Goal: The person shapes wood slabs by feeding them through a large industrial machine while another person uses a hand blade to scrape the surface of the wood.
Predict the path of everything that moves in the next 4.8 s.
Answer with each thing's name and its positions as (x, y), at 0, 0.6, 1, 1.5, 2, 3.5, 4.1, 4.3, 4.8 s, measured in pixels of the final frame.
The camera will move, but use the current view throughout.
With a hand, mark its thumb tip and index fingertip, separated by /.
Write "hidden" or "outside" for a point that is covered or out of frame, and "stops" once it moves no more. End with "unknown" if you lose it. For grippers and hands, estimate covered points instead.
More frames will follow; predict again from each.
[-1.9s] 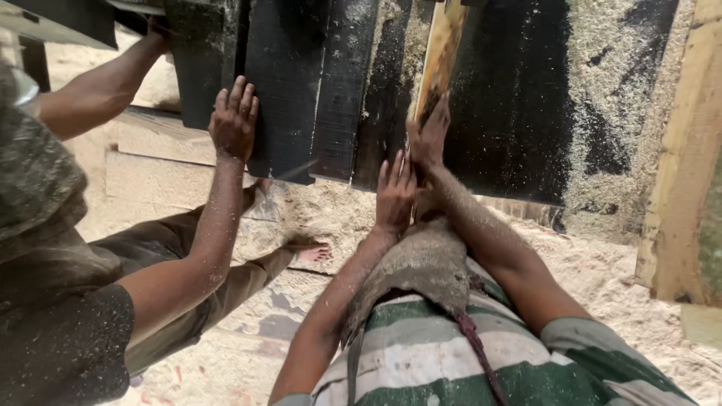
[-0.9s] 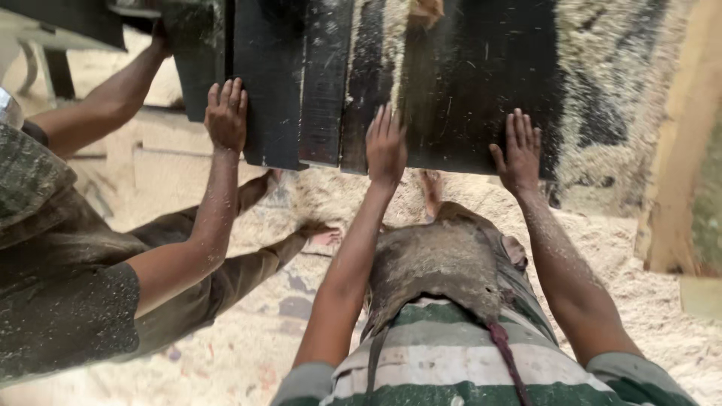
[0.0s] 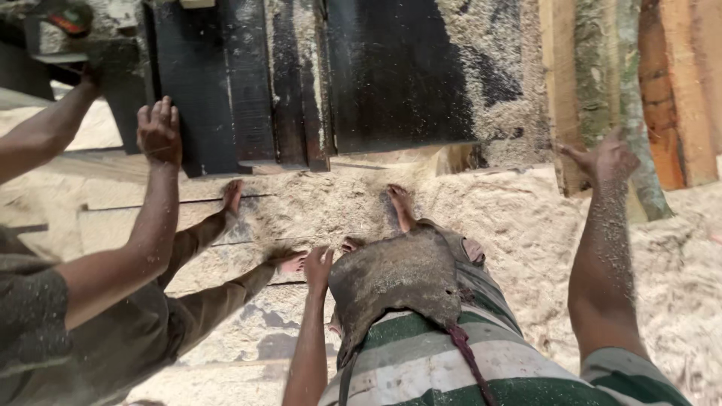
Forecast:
long tan wood slab with bark: (592, 73) (421, 144) (394, 134) (342, 114) (331, 76) (327, 4) outside outside outside
left hand: (335, 248)/(329, 243) (400, 207)/(394, 207) (403, 233)/(395, 234) (364, 227)/(361, 224) (359, 197)/(353, 195) (358, 104)/(340, 77) (328, 51)/(317, 20) (332, 75)/(314, 57) (328, 172)/(321, 171)
right hand: (563, 150)/(623, 131) (403, 223)/(417, 210) (412, 232)/(422, 215) (377, 212)/(388, 193) (369, 182)/(372, 163) (368, 61)/(370, 54) outside outside (413, 37)/(422, 12)

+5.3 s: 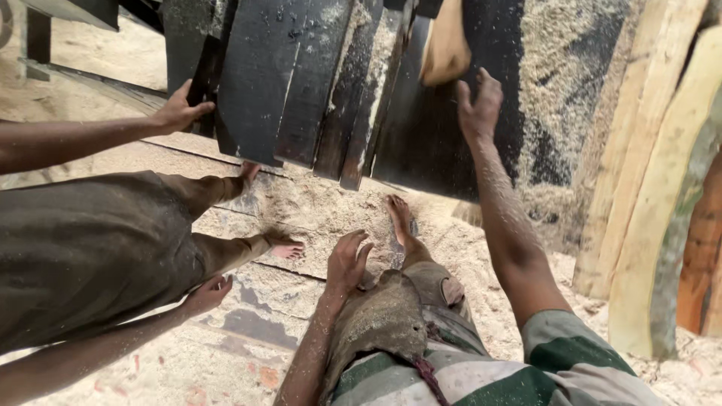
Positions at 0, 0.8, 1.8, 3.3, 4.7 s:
long tan wood slab with bark: (447, 45) (378, 140) (377, 92) (416, 30) (377, 161)
left hand: (371, 245)/(367, 237) (356, 257)/(361, 257) (379, 160)/(344, 114) (320, 127)/(303, 105) (363, 289)/(361, 285)
right hand: (462, 84)/(482, 70) (347, 212)/(386, 179) (359, 96)/(400, 74) (466, 10)/(464, 16) (350, 234)/(382, 201)

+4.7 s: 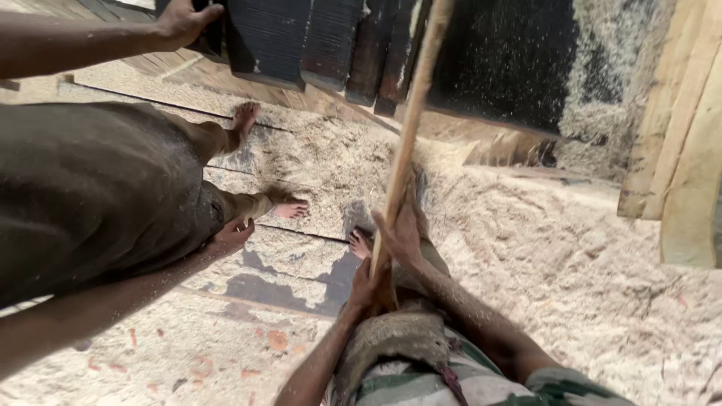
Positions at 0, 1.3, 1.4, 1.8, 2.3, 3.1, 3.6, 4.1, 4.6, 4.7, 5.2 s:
long tan wood slab with bark: (411, 130) (396, 25) (393, 38) (382, 58) (422, 8) outside stops
curved pale slab with green bark: (697, 164) (697, 164) (697, 164) (697, 164) (697, 164) (680, 279) (548, 212) (464, 197) (439, 167) (435, 162) (432, 152)
left hand: (384, 263)/(380, 258) (408, 122)/(386, 77) (406, 144)/(383, 98) (371, 151)/(389, 123) (388, 53)/(376, 37) (453, 223)/(454, 209) (445, 227)/(443, 219) (393, 271)/(396, 260) (415, 273)/(404, 252) (414, 269)/(403, 249) (409, 259)/(401, 244)
right hand: (375, 207)/(409, 173) (394, 42)/(427, 39) (397, 72)/(420, 54) (419, 128)/(413, 118) (521, 203)/(509, 201) (623, 352)/(622, 337) (494, 241)/(500, 229) (440, 214)/(428, 210) (434, 222)/(444, 204) (431, 216)/(441, 196) (426, 208)/(442, 185)

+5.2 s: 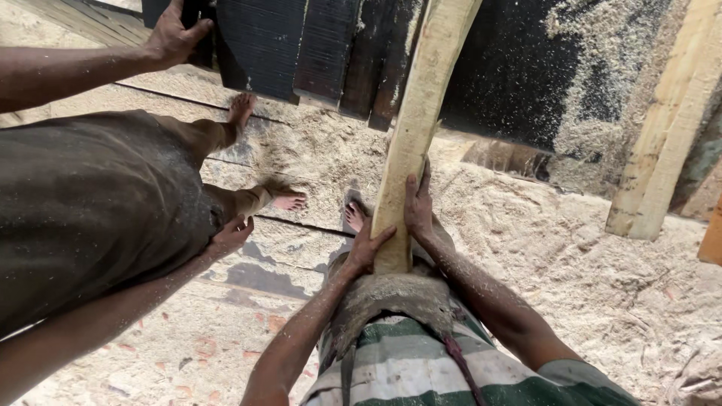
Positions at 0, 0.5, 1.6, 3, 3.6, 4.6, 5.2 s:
curved pale slab with green bark: (420, 113) (459, 91) (476, 12) outside (517, 49) (458, 59) (455, 40)
left hand: (392, 229)/(385, 217) (422, 212)/(393, 181) (450, 107)/(438, 66) (390, 180)/(379, 168) (433, 200)/(427, 187) (436, 187)/(405, 145) (461, 96)/(430, 41)
right hand: (411, 178)/(428, 157) (444, 161)/(450, 146) (471, 72)/(483, 54) (560, 48)/(607, 35) (532, 91)/(559, 77) (411, 135)/(461, 105) (434, 32)/(480, 13)

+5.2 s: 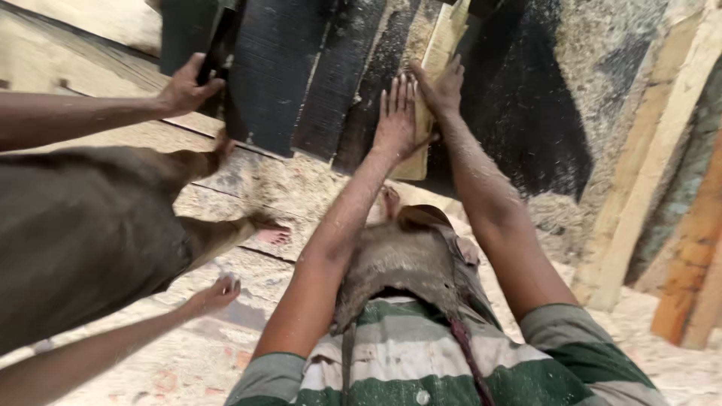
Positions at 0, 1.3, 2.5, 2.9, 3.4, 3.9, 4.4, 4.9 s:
curved pale slab with green bark: (434, 79) hidden (435, 180) (415, 154) (433, 100) (434, 90) (436, 66) (407, 38)
left hand: (437, 135)/(408, 80) (352, 161)/(352, 141) (394, 273)/(386, 259) (372, 261)/(358, 248) (413, 173)/(404, 137) (416, 180)/(402, 131) (408, 119)/(412, 94) (401, 152)/(399, 132)
right hand: (415, 69)/(461, 54) outside (395, 216)/(434, 195) (372, 203)/(412, 184) (405, 120)/(430, 101) (433, 112)/(437, 95) (442, 97)/(440, 91) (503, 10)/(500, 7)

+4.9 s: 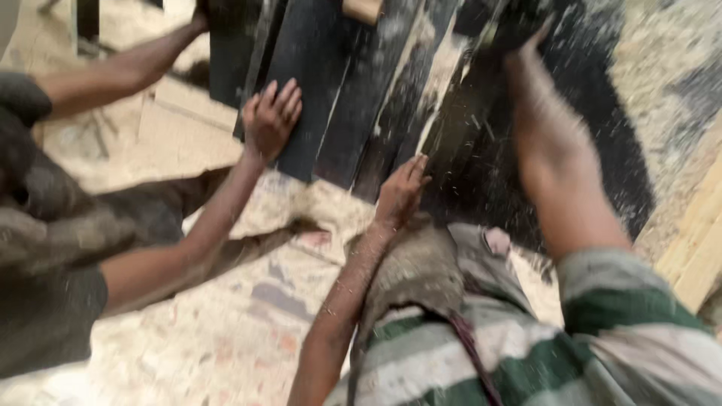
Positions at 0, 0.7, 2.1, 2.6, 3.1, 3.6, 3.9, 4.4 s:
curved pale slab with green bark: (425, 56) (377, 21) (377, 21) hidden hidden hidden hidden hidden
straight pale yellow wood slab: (694, 248) (694, 248) (648, 267) (514, 242) (497, 190) (528, 143) (516, 105) (513, 99)
left hand: (428, 175)/(424, 154) (393, 269)/(390, 259) (517, 291)/(489, 262) (443, 336)/(439, 313) (434, 282)/(433, 278) (478, 224)/(459, 191) (488, 155)/(473, 126) (478, 178)/(468, 140)
right hand: (543, 3)/outside (509, 204)/(528, 187) (486, 310)/(502, 280) (478, 279)/(495, 258) (470, 222)/(481, 204) (500, 179)/(505, 159) (512, 119)/(511, 110) (505, 132)/(514, 107)

